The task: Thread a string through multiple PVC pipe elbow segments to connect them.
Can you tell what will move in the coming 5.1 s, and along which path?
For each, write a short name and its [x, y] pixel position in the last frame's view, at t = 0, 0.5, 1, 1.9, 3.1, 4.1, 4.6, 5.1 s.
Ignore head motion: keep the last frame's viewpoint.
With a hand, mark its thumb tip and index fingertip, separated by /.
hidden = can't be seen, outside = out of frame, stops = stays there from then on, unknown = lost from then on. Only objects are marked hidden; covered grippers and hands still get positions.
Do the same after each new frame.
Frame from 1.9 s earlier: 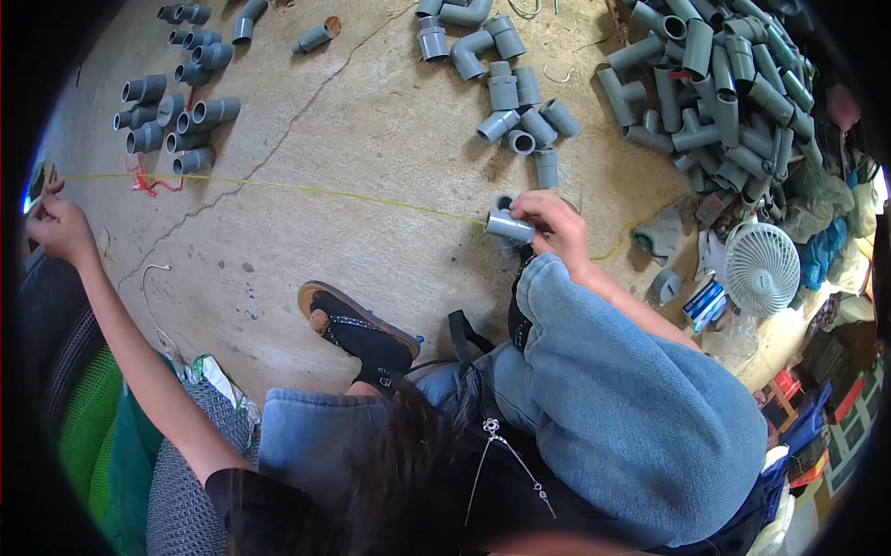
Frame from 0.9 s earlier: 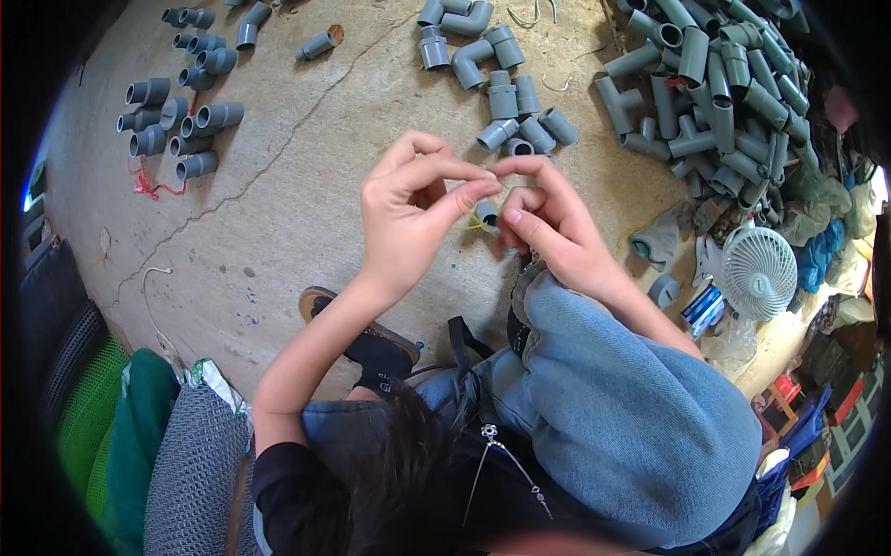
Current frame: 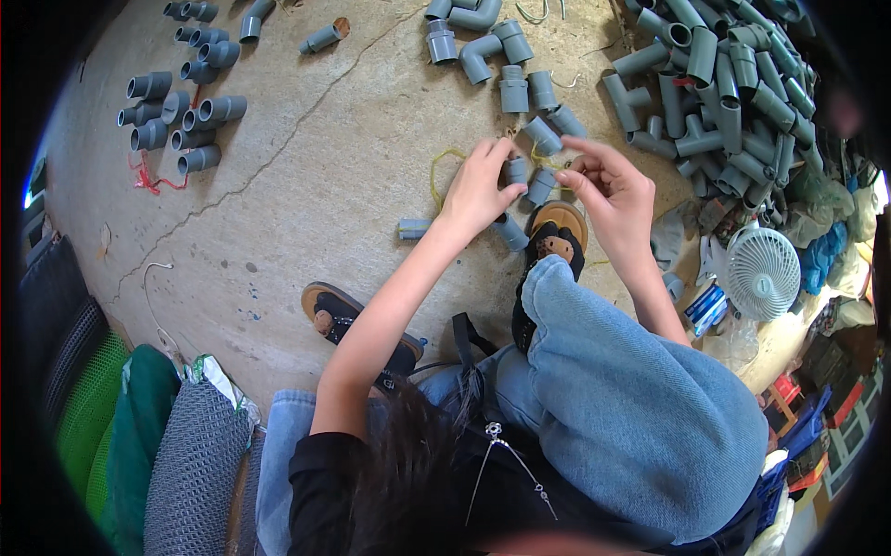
yellow string: [437, 167] [533, 166] [535, 152] [528, 148] [556, 135] [523, 152] [560, 120] [526, 128]
gray PVC fitting: [517, 171] [491, 132] [514, 143] [568, 158] hidden [452, 174] stops
gray PVC fitting: [540, 186] [540, 186] [540, 186] [540, 186] [540, 186] [526, 183] [498, 130] [517, 139]
left hand: [521, 181]/[511, 155] [464, 121]/[475, 110] [483, 130]/[498, 114] [535, 170]/[527, 137] [520, 89]/[537, 88] [515, 203]/[519, 172] [500, 155]/[499, 121] [516, 165]/[519, 121]
right hand: [567, 175]/[567, 155] [573, 172]/[574, 165] [554, 167]/[557, 154] [544, 177]/[528, 142] [558, 184]/[534, 134] [559, 172]/[553, 159] [587, 151]/[589, 143] [552, 159]/[549, 145]

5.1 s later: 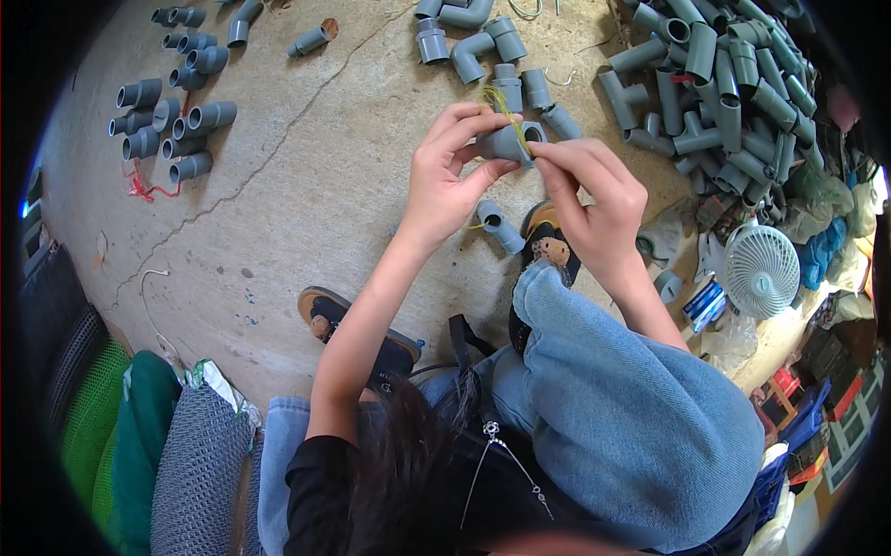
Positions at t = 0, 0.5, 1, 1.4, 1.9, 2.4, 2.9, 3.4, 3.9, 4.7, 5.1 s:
yellow string: [518, 131] [540, 129] [530, 130] [491, 164] [509, 168] [391, 118] [397, 117] [547, 197] [535, 183] [517, 159] [506, 147]
gray PVC fitting: [442, 181] [442, 181] [442, 181] [442, 181] [442, 181] [442, 181] [399, 208] [380, 206] stops
gray PVC fitting: [510, 142] [480, 125] [488, 142] [535, 167] [556, 174] [533, 173] [477, 172] [394, 177] stops
gray PVC fitting: [524, 150] [524, 150] [524, 150] [524, 150] [524, 150] [524, 150] [524, 150] [531, 155] [479, 122] [522, 157] [559, 167]
left hand: [509, 167]/[511, 122] [464, 127]/[466, 99] [493, 145]/[466, 121] [545, 182]/[494, 140] [503, 177]/[513, 150] [232, 116]/[257, 97] [389, 141]/[393, 134] [515, 169]/[535, 145] [462, 122]/[473, 113] [521, 166]/[502, 128] [522, 162]/[513, 127]
right hand: [546, 162]/[543, 148] [574, 162]/[581, 152] [522, 195]/[518, 160] [518, 220]/[511, 177] [534, 212]/[533, 167] [524, 240]/[510, 164] [531, 203]/[524, 150] [596, 165]/[582, 148] [581, 164]/[584, 156] [522, 208]/[522, 175] [525, 214]/[522, 164]

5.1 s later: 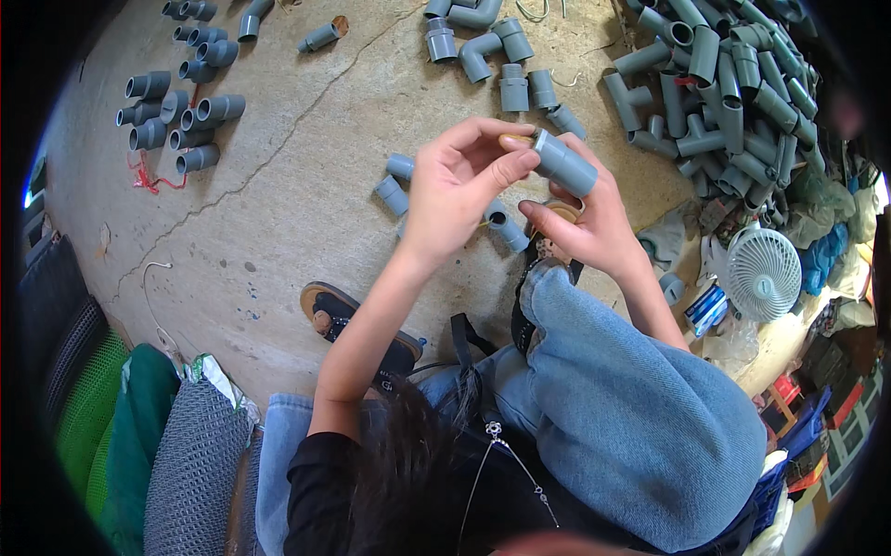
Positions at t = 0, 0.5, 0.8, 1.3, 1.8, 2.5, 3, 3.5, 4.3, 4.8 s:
yellow string: [512, 142] [448, 173] [324, 159] [621, 84] [624, 109] [556, 135] hidden hidden [348, 160] [522, 159]
gray PVC fitting: [564, 164] [535, 180] [426, 184] [460, 169] [489, 158] stops
gray PVC fitting: [565, 176] [565, 176] [565, 176] [565, 176] [564, 185] [507, 130] [528, 158] [528, 166] [479, 120] [515, 120]
left hand: [528, 156]/[520, 123] [447, 115]/[453, 109] [175, 136]/[158, 112] [540, 22]/[579, 36] [559, 191]/[570, 162] [505, 131]/[491, 95] [526, 160]/[504, 126] [491, 156]/[502, 143] [98, 232]/[114, 242] [455, 29]/[483, 11]
right hand: [530, 209]/[527, 160] [530, 227]/[511, 183] [550, 216]/[528, 194] [667, 141]/[638, 127] [644, 149]/[640, 133] [539, 191]/[535, 153] [518, 215]/[523, 182] [525, 210]/[524, 165] [568, 172]/[542, 158] [545, 200]/[517, 201]

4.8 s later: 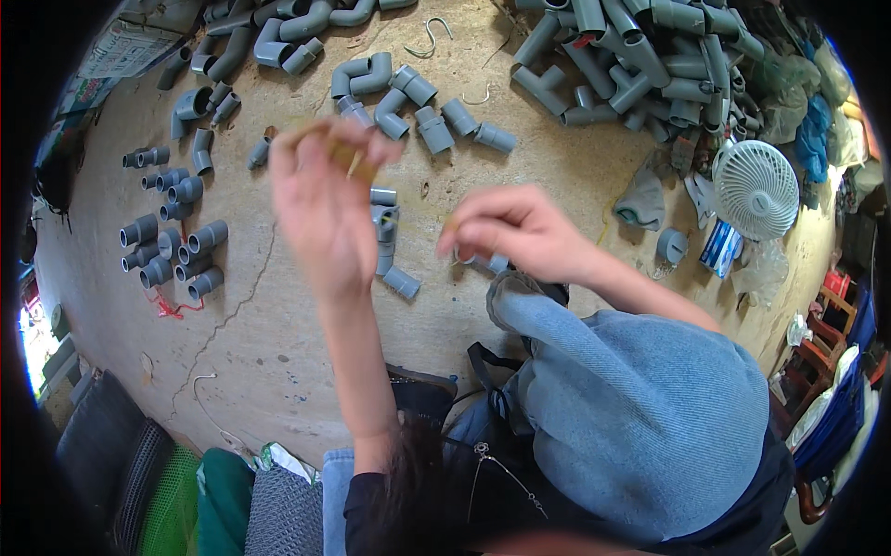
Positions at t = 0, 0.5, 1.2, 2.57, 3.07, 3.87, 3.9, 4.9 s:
yellow string: [418, 217] [548, 166] [480, 154] [440, 207] [378, 164] [558, 156] [558, 157] [467, 180]
gray PVC fitting: [383, 197] hidden hidden [451, 192] [451, 192] [451, 192] [451, 192] hidden
gray PVC fitting: [496, 138] [487, 161] [447, 189] [495, 197] [429, 200] [485, 172] stops
gray PVC fitting: [459, 118] [459, 118] [459, 118] [459, 118] [459, 118] [458, 152] [458, 155] [503, 178]
left hand: [311, 146]/[327, 115] [482, 178]/[489, 147] [448, 205]/[438, 170] [364, 198]/[366, 200] [334, 214]/[355, 204] [466, 170]/[448, 137] [466, 178]/[444, 141] [479, 205]/[429, 157]
right hand: [462, 237]/[441, 247] [579, 115]/[564, 98] [483, 207]/[469, 190] [494, 245]/[466, 208] [454, 255]/[428, 241] [567, 132]/[567, 126] [564, 130]/[565, 124] [484, 242]/[461, 197]

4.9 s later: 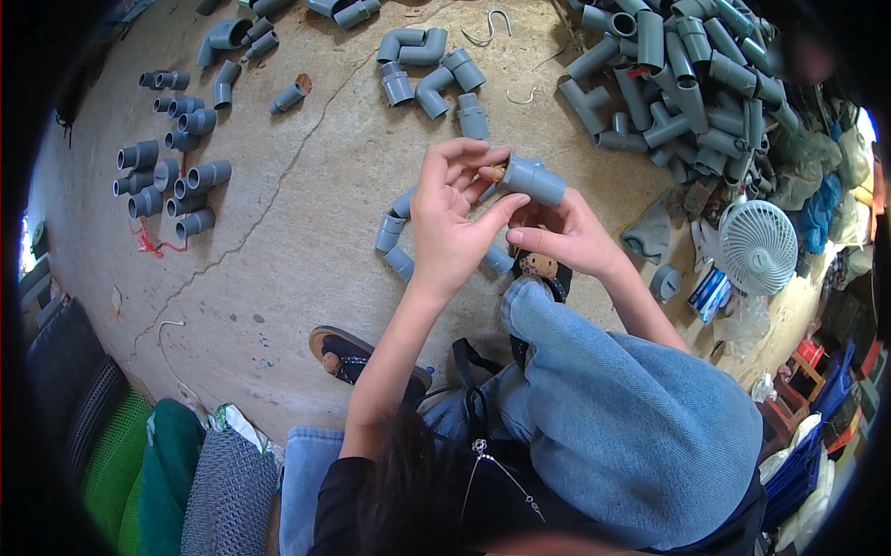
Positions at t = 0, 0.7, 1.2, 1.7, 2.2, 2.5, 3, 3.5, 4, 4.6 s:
yellow string: [491, 175] [456, 171] [403, 222] [517, 176] [435, 190] [322, 187] [354, 196] [613, 250] [335, 191] hidden
gray PVC fitting: hidden hidden hidden [471, 158] [460, 155] [438, 157] stops
gray PVC fitting: [537, 168] [537, 168] [537, 168] [432, 150] [420, 164] [395, 157] stops
gray PVC fitting: [533, 181] [493, 186] [516, 181] [396, 154] [385, 184] [355, 161] [360, 168] [360, 168] [355, 171] [408, 180]
patterned gray and red cloth: [700, 196] [700, 196] [700, 196] [700, 196] [700, 192] [708, 218] [742, 220] [703, 179] [510, 230] [572, 182]
left hand: [516, 199]/[481, 139] [456, 165]/[461, 159] [402, 271]/[374, 233] [229, 240]/[230, 236] [180, 239]/[208, 230] [169, 227]/[194, 217] [171, 214]/[189, 217] [356, 204]/[340, 167] [347, 201]/[328, 184] [396, 193]/[395, 196]
right hand: [511, 237]/[497, 188] [493, 231]/[483, 194] [506, 215]/[510, 185] [531, 256]/[526, 224] [693, 192]/[705, 196] [727, 223]/[720, 217] [800, 285]/[800, 260] [799, 255]/[788, 211] [576, 235]/[575, 216] [565, 246]/[566, 213]

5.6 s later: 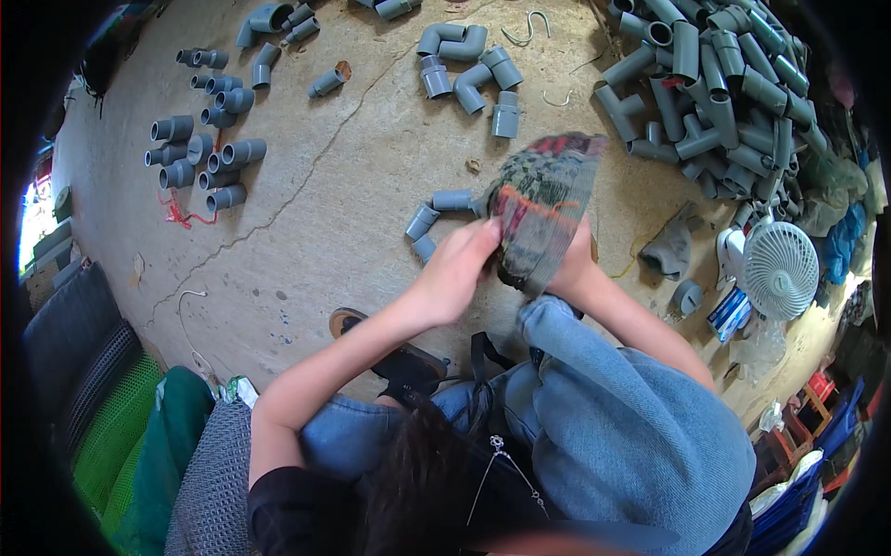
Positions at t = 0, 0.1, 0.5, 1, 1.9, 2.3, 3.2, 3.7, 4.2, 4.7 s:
yellow string: [620, 271] [619, 272] hidden hidden [284, 240] [293, 279] [321, 273] [256, 269] [288, 262] [309, 259]
gray PVC fitting: [519, 255] [519, 255] [519, 255] [519, 255] [519, 255] [519, 255] [516, 238] [499, 183] [524, 171] [524, 171]
gray PVC fitting: [476, 250] [476, 250] [476, 250] [476, 250] [476, 250] [476, 250] [478, 244] [476, 228] [499, 213] [499, 213]
gray PVC fitting: [423, 249] [423, 249] [423, 249] [423, 249] [423, 249] [423, 249] [423, 249] [445, 238] [464, 227] [464, 227]
gray PVC fitting: [488, 209] [492, 212] [507, 225] [413, 237] [237, 270] [303, 261] [303, 261] [295, 256] [319, 243] [319, 243]
patterned gray and red cloth: [543, 206] [543, 209] [535, 224] [531, 205] [625, 198] [629, 211] stops
left hand: [491, 221]/[503, 249] [493, 223]/[502, 258] [513, 246]/[487, 231] [520, 248]/[507, 228] [232, 283]/[240, 291] [263, 301]/[264, 321] [284, 290]/[293, 265] [206, 291]/[206, 278] [262, 281]/[285, 284] [298, 262]/[309, 272]
right hand: [500, 250]/[504, 211] [498, 248]/[497, 210] [510, 216]/[505, 184] [531, 216]/[511, 194] [639, 212]/[649, 183] [547, 268]/[545, 260] [602, 223]/[582, 231] [725, 69]/[695, 33] [656, 226]/[650, 218] [539, 132]/[558, 131]

